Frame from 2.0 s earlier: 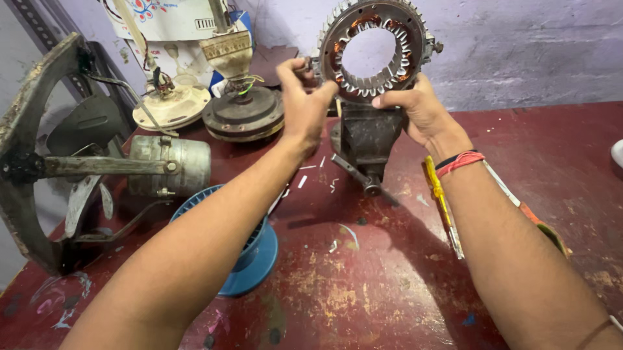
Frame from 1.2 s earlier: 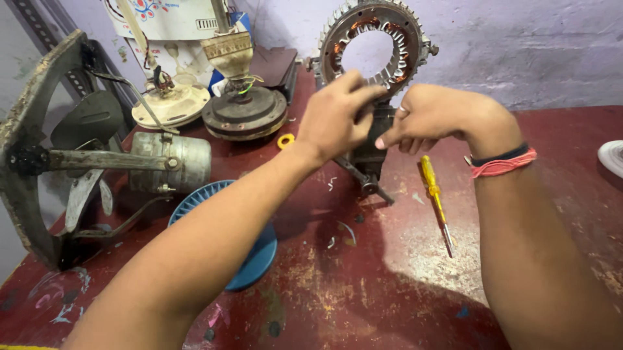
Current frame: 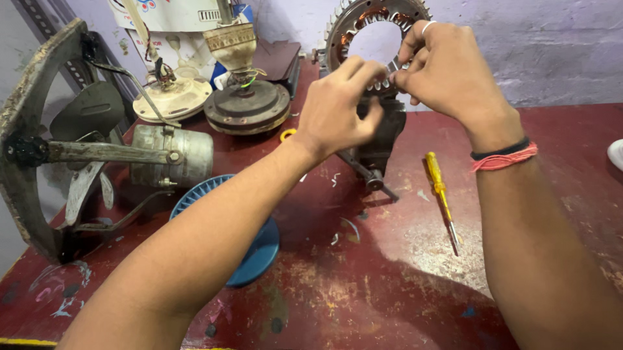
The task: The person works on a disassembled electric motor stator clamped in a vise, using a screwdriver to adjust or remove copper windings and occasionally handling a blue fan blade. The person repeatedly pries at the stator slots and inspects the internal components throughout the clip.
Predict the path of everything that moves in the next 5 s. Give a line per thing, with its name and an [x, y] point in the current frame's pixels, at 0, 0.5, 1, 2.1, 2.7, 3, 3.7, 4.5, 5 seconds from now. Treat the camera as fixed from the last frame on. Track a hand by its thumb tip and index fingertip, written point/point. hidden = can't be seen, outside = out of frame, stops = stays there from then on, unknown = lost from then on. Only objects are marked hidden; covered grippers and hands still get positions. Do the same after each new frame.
left hand: [377, 101]/[383, 75] [382, 88]/[368, 74] [379, 87]/[368, 68] [383, 86]/[369, 84] [389, 98]/[376, 100] [394, 93]/[377, 94] [393, 88]/[372, 105] [384, 100]/[382, 91] [383, 99]/[382, 94]
right hand: [400, 76]/[406, 67] [396, 86]/[407, 73] [396, 66]/[394, 59] [384, 66]/[388, 60] [441, 7]/[441, 30] [502, 2]/[460, 11] [456, 13]/[393, 30] [457, 17]/[384, 25] [457, 19]/[389, 29]

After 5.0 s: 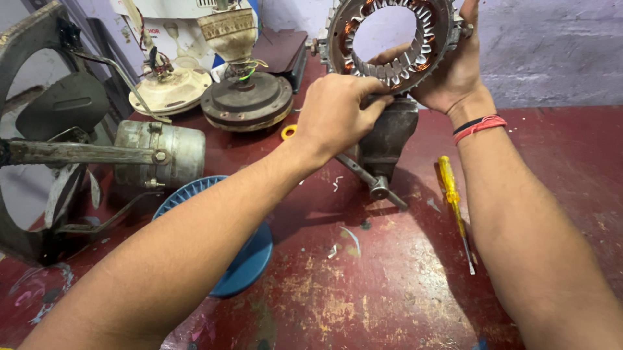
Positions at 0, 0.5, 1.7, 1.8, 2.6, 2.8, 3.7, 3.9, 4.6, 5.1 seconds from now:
right hand: [482, 5]/[400, 18] [484, 5]/[407, 17] [487, 12]/[399, 29] [486, 12]/[396, 34] [488, 13]/[411, 26] [486, 12]/[414, 31] [482, 14]/[408, 30] [478, 14]/[405, 15] [424, 67]/[402, 43] [398, 89]/[402, 56]

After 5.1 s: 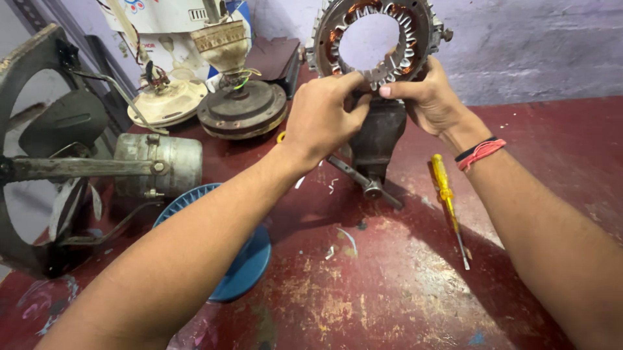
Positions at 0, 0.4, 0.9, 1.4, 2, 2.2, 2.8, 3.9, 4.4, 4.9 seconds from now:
yellow-handled screwdriver: [449, 204] [449, 204] [449, 204] [449, 204] [449, 204] [449, 204] [449, 204] [505, 43] [470, 34] outside
left hand: [367, 99]/[368, 86] [368, 104]/[372, 95] [316, 67]/[300, 57] [330, 77]/[321, 61] [317, 96]/[308, 82] [321, 110]/[310, 94] [306, 102]/[317, 76] [373, 92]/[356, 83] [379, 96]/[365, 77] [381, 106]/[375, 83]
right hand: [383, 91]/[385, 59] [384, 95]/[387, 52] [374, 87]/[382, 42] [380, 98]/[384, 50] [385, 94]/[385, 58] [389, 110]/[393, 76] [437, 136]/[450, 112] [432, 51]/[452, 35] [413, 42]/[425, 33] [406, 4]/outside

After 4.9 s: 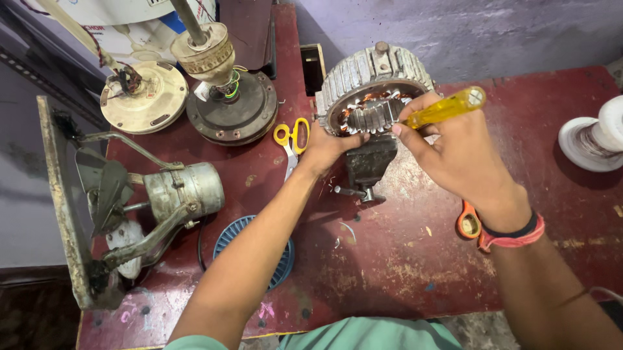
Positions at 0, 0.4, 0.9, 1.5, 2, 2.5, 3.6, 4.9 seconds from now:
yellow-handled screwdriver: [431, 116] [419, 104] [439, 121] [440, 151] [436, 145] [497, 139] [415, 205] [415, 205]
right hand: [396, 129]/[402, 121] [395, 122]/[402, 111] [405, 136]/[412, 125] [400, 145]/[407, 139] [396, 141]/[404, 137] [447, 139]/[460, 130] [424, 152]/[441, 106] [385, 138]/[387, 97]

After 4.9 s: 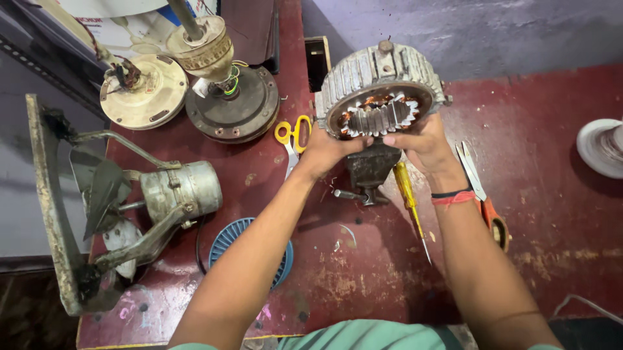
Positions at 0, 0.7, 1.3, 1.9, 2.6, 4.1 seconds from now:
blue plastic wire spool: [251, 255] [251, 255] [251, 255] [259, 220] [86, 338] [274, 262]
left hand: [370, 143]/[365, 112] [337, 142]/[333, 87] [281, 247]/[269, 166] [267, 273]/[226, 182] outside/[123, 236] [262, 302]/[241, 211]
right hand: [387, 140]/[391, 96] [365, 194]/[368, 188] [307, 262]/[289, 238] [328, 262]/[327, 250] [346, 238]/[346, 228] [440, 260]/[427, 233]

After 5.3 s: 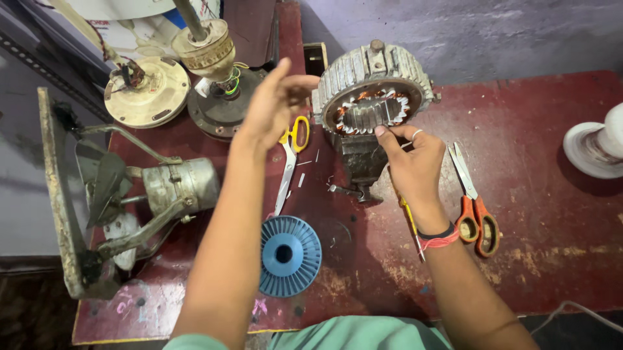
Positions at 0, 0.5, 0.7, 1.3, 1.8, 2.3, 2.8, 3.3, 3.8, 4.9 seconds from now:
left hand: [286, 61]/[315, 79] [324, 62]/[348, 74] [323, 65]/[345, 74] [323, 76]/[345, 80] [308, 104]/[336, 83] [298, 124]/[308, 122] [351, 174]/[334, 182] [368, 162]/[380, 141] [362, 165]/[386, 148] [370, 143]/[368, 139]
right hand: [381, 130]/[383, 132] [377, 127]/[378, 136] [376, 130]/[377, 139] [379, 137]/[387, 143] [374, 134]/[382, 92] [373, 138]/[381, 100] [371, 144]/[373, 109] [385, 161]/[418, 125] [368, 193]/[372, 187] [381, 131]/[384, 130]

